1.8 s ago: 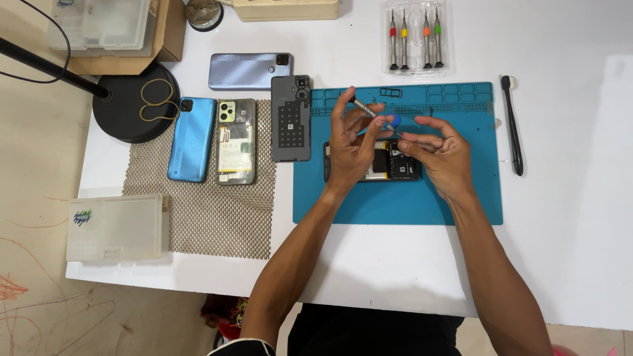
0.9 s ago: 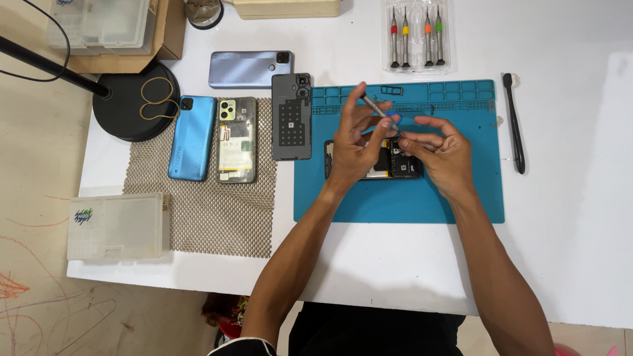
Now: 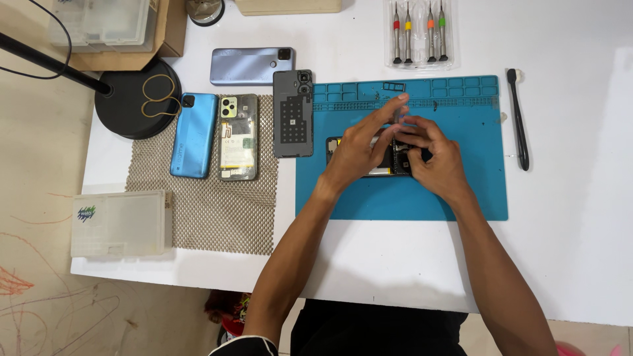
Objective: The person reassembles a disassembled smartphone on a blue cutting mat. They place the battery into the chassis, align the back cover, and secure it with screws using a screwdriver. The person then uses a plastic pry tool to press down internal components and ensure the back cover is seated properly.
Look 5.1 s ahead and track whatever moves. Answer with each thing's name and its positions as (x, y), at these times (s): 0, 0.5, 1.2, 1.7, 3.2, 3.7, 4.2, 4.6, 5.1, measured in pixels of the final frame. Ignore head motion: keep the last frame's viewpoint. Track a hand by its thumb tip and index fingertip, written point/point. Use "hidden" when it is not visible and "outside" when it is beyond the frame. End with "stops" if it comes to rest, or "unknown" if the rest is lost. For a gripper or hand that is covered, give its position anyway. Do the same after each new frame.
silver precision screwdriver with blue band: (398, 117) (409, 126) (406, 119) (405, 116) (409, 121) (406, 121) (396, 109) (351, 76) (349, 73)
left hand: (400, 130)/(403, 95) (407, 143)/(418, 108) (403, 138)/(424, 102) (403, 138)/(416, 99) (406, 134)/(418, 107) (402, 132)/(412, 107) (398, 124)/(404, 93) (358, 84)/(345, 44) (360, 81)/(343, 37)
right hand: (414, 149)/(408, 118) (412, 149)/(414, 114) (397, 194)/(417, 115) (398, 194)/(415, 117) (398, 188)/(414, 120) (391, 187)/(410, 123) (395, 167)/(408, 122) (407, 98)/(407, 91) (389, 91)/(393, 88)

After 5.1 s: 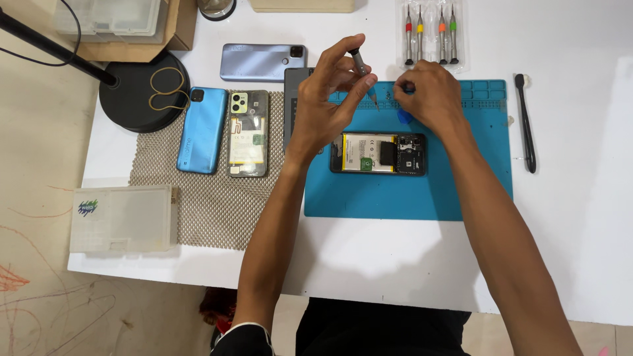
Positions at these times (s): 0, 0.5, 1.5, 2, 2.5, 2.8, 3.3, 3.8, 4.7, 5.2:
silver precision screwdriver with blue band: (363, 72) (339, 73) (310, 108) (313, 109) (317, 110) (317, 111) (339, 120) (335, 122) stops
left hand: (373, 80)/(359, 36) (351, 85)/(333, 42) (312, 112)/(288, 81) (316, 114)/(292, 83) (322, 118)/(296, 87) (323, 119)/(297, 89) (345, 134)/(337, 98) (339, 138)/(340, 101) (339, 139)/(343, 108) (341, 139)/(342, 107)
right hand: (396, 92)/(401, 90) (389, 104)/(397, 100) (352, 139)/(356, 116) (353, 142)/(361, 107) (353, 142)/(360, 107) (354, 141)/(360, 108) (345, 147)/(347, 117) (353, 155)/(344, 116) (351, 151)/(351, 113) (352, 145)/(355, 109)

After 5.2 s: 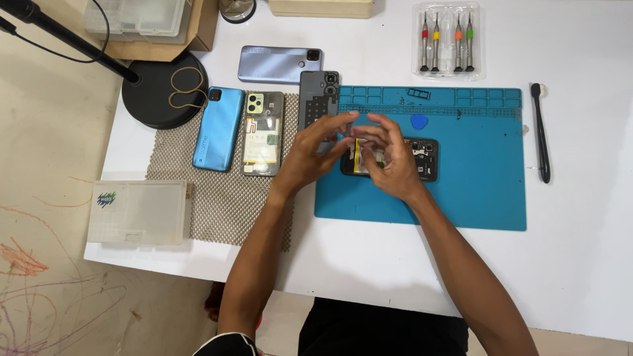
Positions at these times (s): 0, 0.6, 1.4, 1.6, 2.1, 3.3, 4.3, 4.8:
left hand: (353, 145)/(355, 113) (342, 143)/(347, 116) (345, 149)/(346, 118) (349, 150)/(349, 122) (342, 145)/(343, 114) (344, 148)/(346, 115) (344, 145)/(342, 112) (344, 145)/(343, 109)
right hand: (363, 151)/(368, 115) (365, 145)/(370, 114) (362, 144)/(365, 117) (362, 144)/(365, 119) (362, 144)/(365, 123) (362, 142)/(364, 122) (406, 92)/(413, 94) (405, 91)/(412, 93)

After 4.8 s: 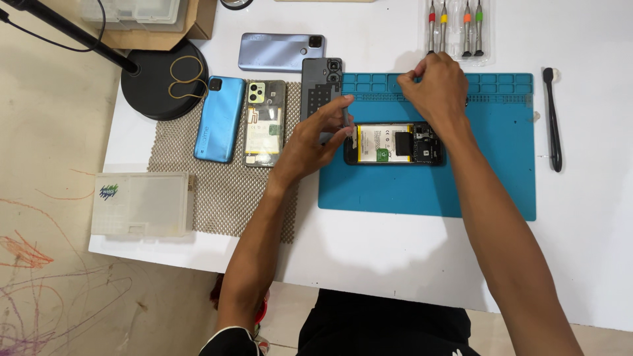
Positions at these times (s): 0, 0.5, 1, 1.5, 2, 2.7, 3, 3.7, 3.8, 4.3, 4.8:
silver precision screwdriver with blue band: (347, 117) (340, 135) (347, 129) (356, 121) (361, 120) (366, 121) (372, 126) (376, 126) (375, 126) (379, 128) (381, 129)
opened black smartphone with exposed battery: (395, 143) (396, 144) (418, 137) (423, 137) stops
left hand: (351, 134)/(350, 96) (354, 165)/(336, 154) (364, 150)/(348, 153) (362, 125)/(359, 103) (368, 134)/(347, 100) (371, 136)/(354, 99) (375, 140)/(362, 102) (376, 140)/(380, 108) (376, 140)/(379, 107) (375, 141)/(382, 111) (379, 137)/(386, 108)
right hand: (413, 78)/(421, 79) (455, 125)/(462, 117) (470, 127)/(480, 113) (384, 148)/(395, 128) (382, 149)/(398, 125) (384, 149)/(399, 123) (383, 149)/(399, 123) (388, 150)/(393, 126) (387, 151)/(393, 126) (397, 142)/(407, 123) (402, 140)/(411, 122)

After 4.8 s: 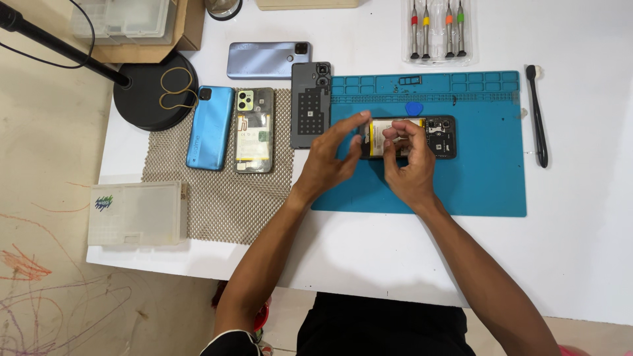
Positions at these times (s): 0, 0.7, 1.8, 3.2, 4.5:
silver precision screwdriver with blue band: (363, 132) (361, 131) (357, 123) (346, 121) (354, 125)
left hand: (363, 140)/(366, 111) (370, 143)/(363, 111) (361, 138)/(358, 105) (357, 135)/(325, 99) (365, 139)/(343, 101)
right hand: (386, 142)/(394, 124) (419, 89)/(421, 88) (395, 123)/(399, 117) (379, 150)/(390, 126) (375, 155)/(384, 128)

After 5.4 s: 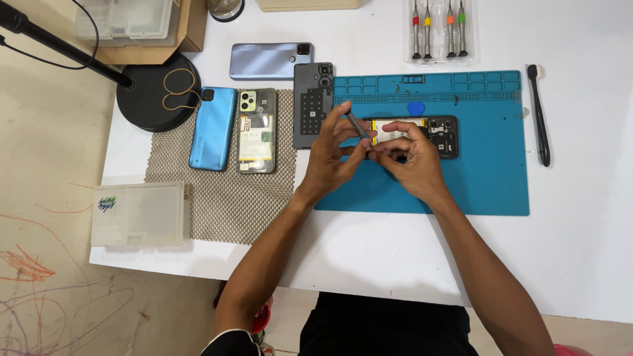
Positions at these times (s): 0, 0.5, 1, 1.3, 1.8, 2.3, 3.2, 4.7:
silver precision screwdriver with blue band: (357, 127) (361, 131) (366, 137) (366, 138) (367, 137) (366, 138) (363, 134) (355, 123)
left hand: (366, 143)/(348, 101) (365, 146)/(363, 112) (368, 156)/(371, 120) (366, 153)/(369, 119) (364, 146)/(369, 119) (374, 151)/(373, 121) (367, 151)/(369, 119) (360, 133)/(337, 99)
right hand: (373, 155)/(383, 129) (383, 159)/(375, 132) (381, 156)/(382, 128) (374, 159)/(378, 127) (390, 157)/(391, 127) (418, 121)/(426, 103) (401, 84)/(402, 81) (380, 151)/(390, 131)

